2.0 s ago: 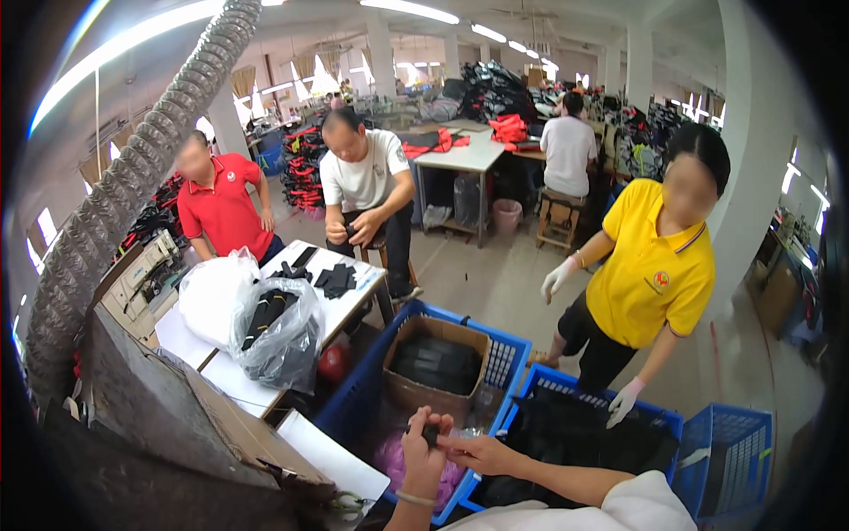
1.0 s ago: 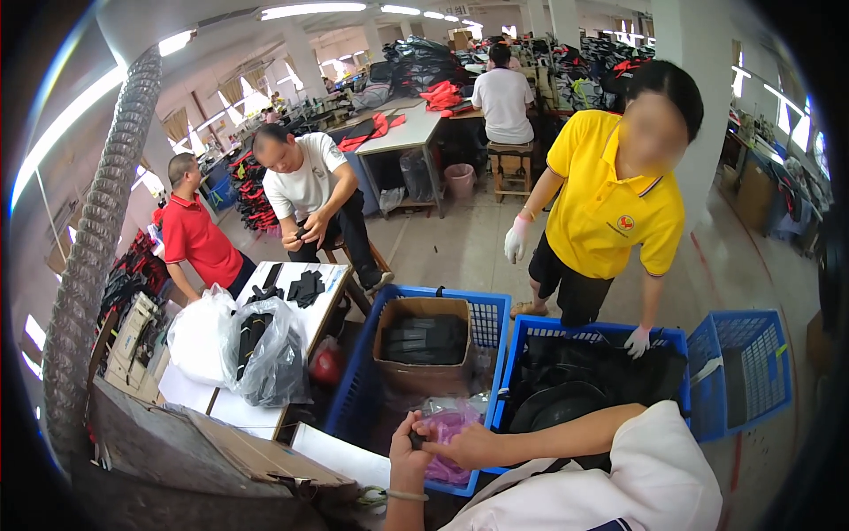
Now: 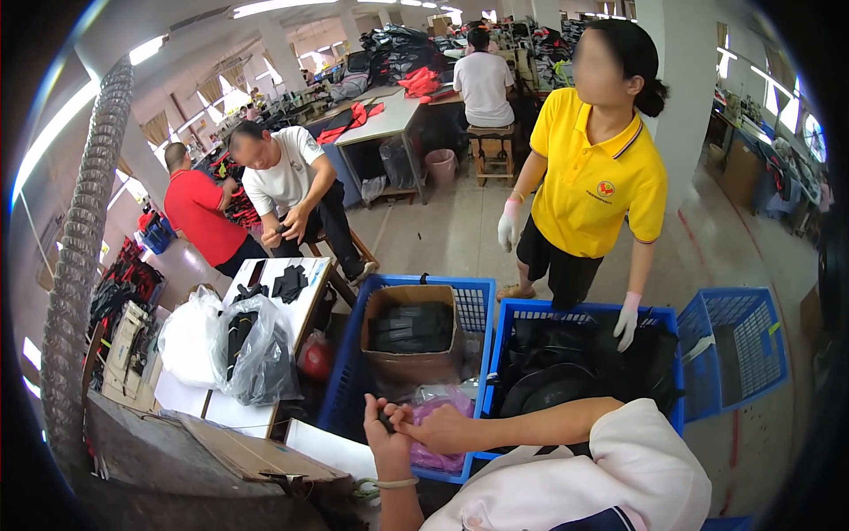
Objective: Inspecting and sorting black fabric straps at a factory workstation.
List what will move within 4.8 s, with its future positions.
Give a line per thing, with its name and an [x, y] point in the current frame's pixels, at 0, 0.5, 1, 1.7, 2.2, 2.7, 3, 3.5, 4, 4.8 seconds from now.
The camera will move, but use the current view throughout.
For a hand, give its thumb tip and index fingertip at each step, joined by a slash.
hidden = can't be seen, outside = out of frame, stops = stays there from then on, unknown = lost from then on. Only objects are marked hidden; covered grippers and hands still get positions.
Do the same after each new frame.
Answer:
short black fabric sleeve: [387, 421] [409, 425] [393, 432] [378, 418] [380, 469] [375, 509] outside outside outside outside
left hand: [365, 397]/[377, 405] [384, 400]/[398, 415] [364, 408]/[381, 421] [341, 415]/[369, 404] [348, 462]/[372, 460] [358, 499]/[373, 502] outside outside outside outside
right hand: [420, 436]/[398, 427] [431, 437]/[411, 431] [432, 455]/[404, 440] [418, 416]/[402, 406] [393, 461]/[391, 457] [414, 506]/[395, 511] outside outside outside outside

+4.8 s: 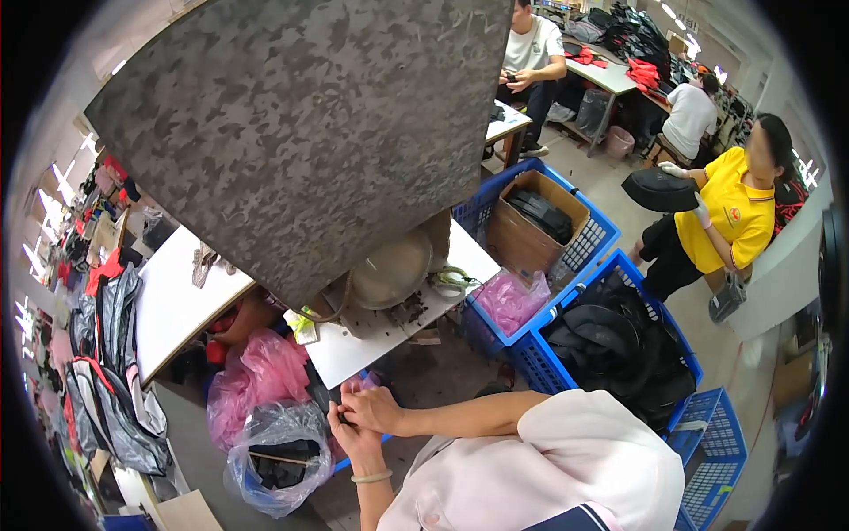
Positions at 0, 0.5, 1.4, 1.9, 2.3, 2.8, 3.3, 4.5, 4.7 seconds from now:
short black fabric sleeve: [344, 416] [326, 433] [338, 480] [284, 501] [270, 488] [269, 502] [283, 503] [262, 498] [256, 510]
wooden stick: [280, 459] [280, 459] [280, 459] [282, 459] [300, 460] [302, 498] [316, 509] [293, 500] [291, 472]
left hand: [331, 405]/[342, 394] [304, 419]/[314, 412] [320, 475]/[324, 474] [273, 493]/[277, 494] [255, 484]/[258, 482] [252, 493]/[255, 492] [267, 494]/[274, 490] [253, 504]/[259, 492] [249, 511]/[258, 510]
right hand: [345, 413]/[348, 402] [331, 427]/[324, 420] [335, 467]/[333, 464] [309, 463]/[307, 458] [325, 461]/[320, 459] [348, 488]/[339, 485] [356, 511]/[343, 506] [331, 497]/[325, 493] [325, 467]/[318, 465]

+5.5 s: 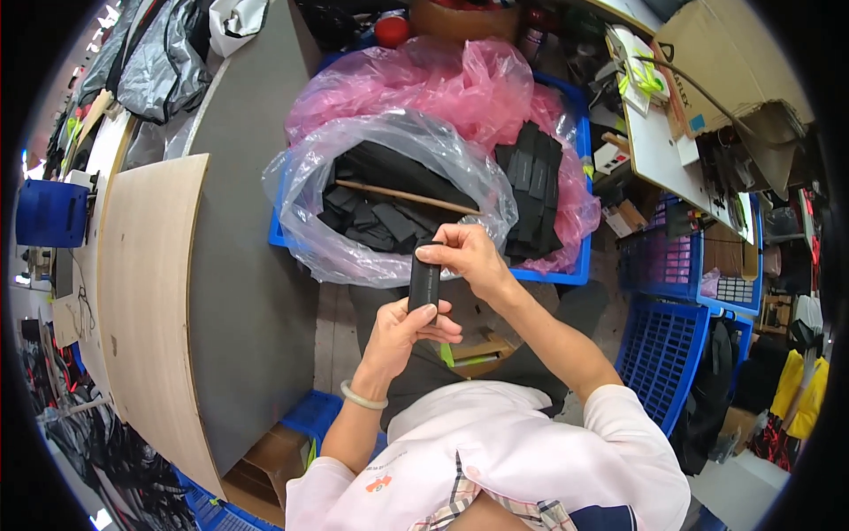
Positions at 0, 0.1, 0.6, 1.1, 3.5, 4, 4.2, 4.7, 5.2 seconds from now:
short black fabric sleeve: [424, 281] [427, 291] [436, 301] [374, 262] [472, 282] [478, 305] [474, 299] [477, 248] [576, 297]
long black webbing strap: hidden hidden hidden hidden [554, 328] [522, 342] [487, 325] hidden hidden
left hand: [421, 303]/[447, 304] [433, 319]/[451, 315] [447, 335]/[462, 320] [377, 251]/[388, 247] [467, 253]/[482, 260] [470, 268]/[489, 258] [470, 265]/[477, 255] [481, 217]/[491, 222] [679, 277]/[671, 280]
right hand: [421, 253]/[433, 259] [424, 260]/[438, 264] [430, 276]/[445, 277] [426, 269]/[430, 264] [542, 312]/[551, 314] [502, 342]/[511, 330] [478, 334]/[476, 309] [468, 277]/[471, 261] [617, 309]/[636, 283]

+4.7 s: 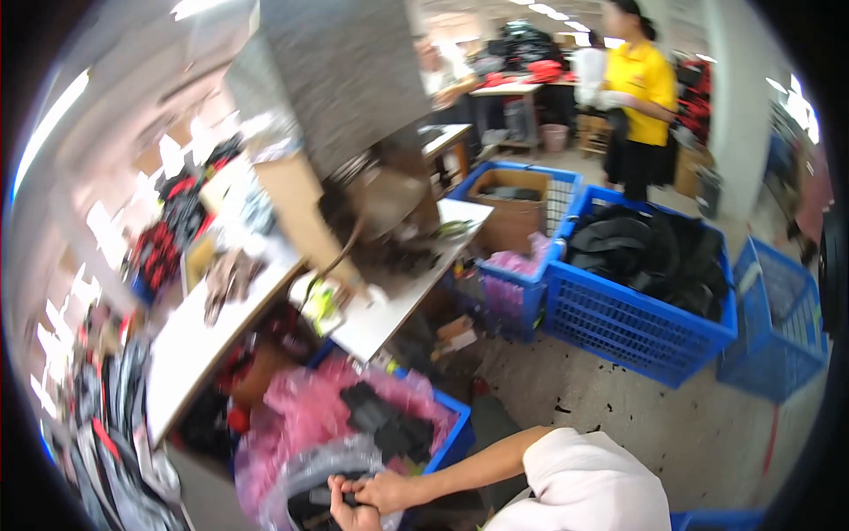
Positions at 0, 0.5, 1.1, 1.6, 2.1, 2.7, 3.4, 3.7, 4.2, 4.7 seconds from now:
short black fabric sleeve: [352, 498] [392, 467] [462, 403] [498, 429] [492, 482] [456, 447] [437, 441] [434, 447] [385, 411] hidden
long black webbing strap: hidden hidden [495, 424] [492, 413] [501, 468] [448, 438] [435, 439] [434, 447] [384, 410] hidden
clear plastic bag of black pieces: [318, 491] [318, 491] [318, 491] [318, 491] [318, 491] [318, 491] [318, 491] [318, 491] [318, 491] [333, 513]
left hand: [331, 486]/[337, 484] [403, 387]/[401, 397] [472, 382]/[486, 380] [520, 416]/[530, 415] [484, 490]/[540, 489] [467, 436]/[487, 440] [442, 449]/[451, 443] [447, 455]/[452, 451] [377, 471]/[374, 467] outside
right hand: [369, 511]/[363, 504] [425, 435]/[409, 416] [528, 422]/[521, 406] [495, 376]/[485, 384] [518, 443]/[516, 451] [419, 391]/[426, 393] [412, 422]/[418, 421] [415, 431]/[422, 431] [378, 401]/[384, 399] [369, 470]/[363, 454]

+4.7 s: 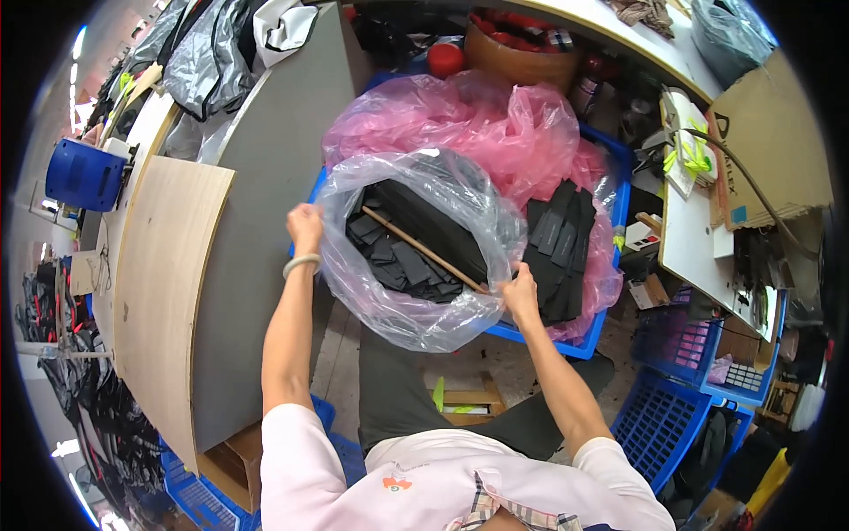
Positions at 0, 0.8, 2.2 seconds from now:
clear plastic bag of black pieces: [419, 248] [437, 213] [434, 225]
left hand: [328, 204]/[318, 202] [433, 240]/[434, 201] [409, 225]/[406, 214]
right hand: [502, 273]/[518, 255] [447, 212]/[447, 199] [537, 252]/[571, 240]

